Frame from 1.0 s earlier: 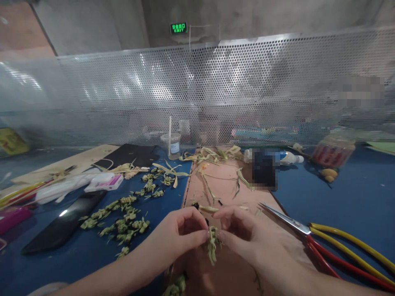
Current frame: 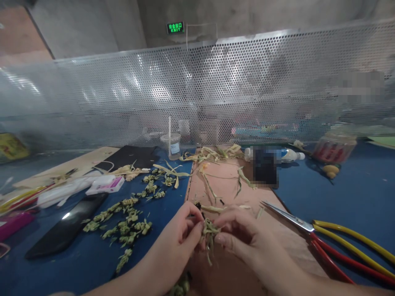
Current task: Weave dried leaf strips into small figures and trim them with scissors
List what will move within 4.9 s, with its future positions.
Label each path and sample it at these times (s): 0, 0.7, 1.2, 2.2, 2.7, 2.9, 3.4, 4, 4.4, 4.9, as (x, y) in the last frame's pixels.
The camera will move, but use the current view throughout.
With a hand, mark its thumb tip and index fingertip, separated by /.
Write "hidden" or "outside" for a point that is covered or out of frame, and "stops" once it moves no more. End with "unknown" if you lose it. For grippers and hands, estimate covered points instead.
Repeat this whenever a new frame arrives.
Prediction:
partly woven green leaf figure: (209, 232) (215, 234) (215, 233) (214, 229) (209, 222) (212, 225) (217, 232) stops
left hand: (205, 223)/(203, 229) (207, 226)/(205, 233) (203, 219)/(203, 228) (194, 213)/(196, 218) (197, 208)/(196, 213) (200, 211)/(199, 220) (214, 232)/(208, 217) (213, 233)/(204, 227) (211, 232)/(201, 225) (213, 233)/(203, 217)
right hand: (218, 235)/(215, 231) (225, 220)/(232, 234) (226, 220)/(233, 235) (228, 220)/(230, 230) (220, 231)/(211, 209) (221, 229)/(209, 210) (219, 232)/(205, 210) (222, 240)/(207, 213) (226, 240)/(206, 213) (236, 241)/(210, 211)

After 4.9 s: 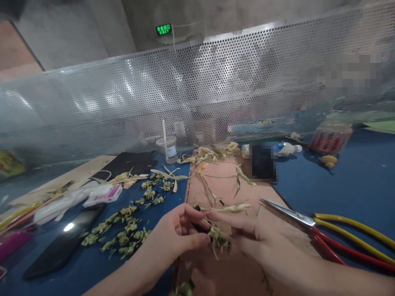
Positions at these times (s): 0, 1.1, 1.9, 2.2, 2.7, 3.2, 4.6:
partly woven green leaf figure: (218, 238) (215, 241) (215, 240) (219, 243) (217, 243) (216, 241) (219, 247)
left hand: (212, 237)/(202, 222) (208, 217)/(218, 225) (214, 228)/(210, 241) (216, 232)/(212, 246) (211, 227)/(207, 245) (208, 225)/(206, 241) (209, 236)/(209, 249)
right hand: (236, 244)/(208, 214) (235, 256)/(201, 216) (214, 224)/(215, 239) (219, 227)/(224, 247) (219, 227)/(221, 244) (222, 227)/(227, 247) (224, 232)/(221, 247)

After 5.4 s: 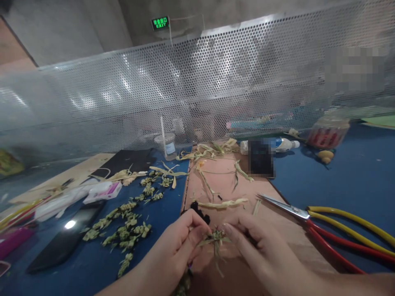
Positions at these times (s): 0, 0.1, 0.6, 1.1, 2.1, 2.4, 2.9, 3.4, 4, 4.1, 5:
partly woven green leaf figure: (217, 238) (217, 238) (215, 234) (209, 233) (217, 235) (219, 239) (221, 240) (213, 231) (209, 233) (210, 233) (211, 244)
left hand: (207, 224)/(207, 240) (207, 223)/(206, 239) (208, 218)/(207, 227) (205, 218)/(201, 231) (216, 236)/(210, 242) (217, 246)/(216, 249) (220, 250)/(216, 251) (211, 225)/(207, 239) (206, 222)/(205, 239) (208, 225)/(205, 240) (219, 243)/(213, 243)
right hand: (226, 228)/(227, 245) (227, 229)/(227, 246) (223, 222)/(221, 234) (218, 228)/(225, 244) (220, 221)/(225, 236) (220, 223)/(225, 239) (222, 222)/(225, 237) (218, 223)/(220, 235) (218, 233)/(224, 247) (216, 230)/(220, 242) (214, 230)/(214, 242)

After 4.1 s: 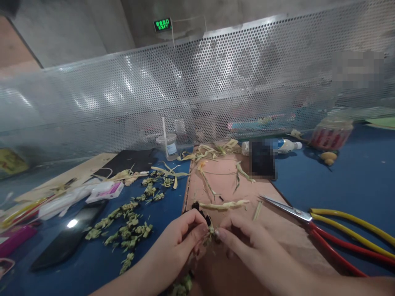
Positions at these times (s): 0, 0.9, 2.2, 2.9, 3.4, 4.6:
partly woven green leaf figure: (211, 234) (212, 245) (214, 234) (211, 244) (214, 243) (217, 240)
left hand: (209, 225)/(206, 241) (220, 244)/(214, 245) (213, 225)/(209, 230) (214, 229)/(206, 237) (217, 235)/(209, 232) (219, 236)/(216, 251)
right hand: (217, 232)/(221, 243) (215, 231)/(215, 243) (216, 236)/(227, 251) (212, 239)/(218, 244) (215, 234)/(221, 242) (217, 228)/(217, 241)

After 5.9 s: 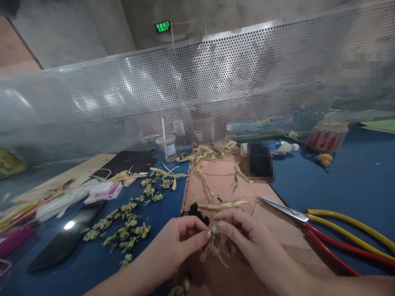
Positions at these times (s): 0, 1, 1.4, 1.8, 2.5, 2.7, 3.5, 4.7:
partly woven green leaf figure: (215, 237) (213, 234) (212, 234) (208, 227) (210, 227) (211, 228) (212, 234) (210, 232)
left hand: (215, 234)/(212, 244) (214, 241)/(207, 244) (213, 246)/(209, 238) (209, 229)/(208, 232) (211, 234)/(206, 234) (209, 234)/(204, 235) (212, 233)/(203, 235) (212, 233)/(210, 226)
right hand: (216, 223)/(213, 228) (218, 229)/(222, 241) (213, 235)/(215, 242) (208, 238)/(205, 245) (214, 230)/(219, 251) (214, 230)/(218, 252) (221, 281)/(210, 271) (216, 226)/(218, 234)

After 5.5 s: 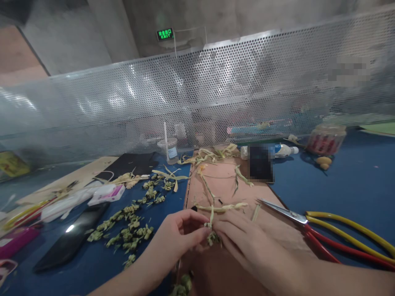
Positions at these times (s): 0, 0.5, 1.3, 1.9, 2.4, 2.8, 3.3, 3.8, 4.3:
partly woven green leaf figure: (212, 234) (212, 235) (211, 239) (212, 244) (214, 242) (215, 240) (217, 239) stops
left hand: (213, 231)/(211, 225) (215, 239)/(212, 232) (211, 243)/(210, 243) (205, 253)/(212, 250) (213, 244)/(213, 239) (214, 241)/(211, 233) (216, 239)/(214, 234) (214, 239)/(212, 231) (215, 238)/(214, 231)
right hand: (220, 234)/(211, 235) (224, 236)/(217, 239) (224, 239)/(224, 247) (223, 238)/(224, 247) (217, 232)/(212, 231) (218, 229)/(213, 226) (219, 228)/(217, 215) (223, 217)/(220, 212) (221, 224)/(212, 210)

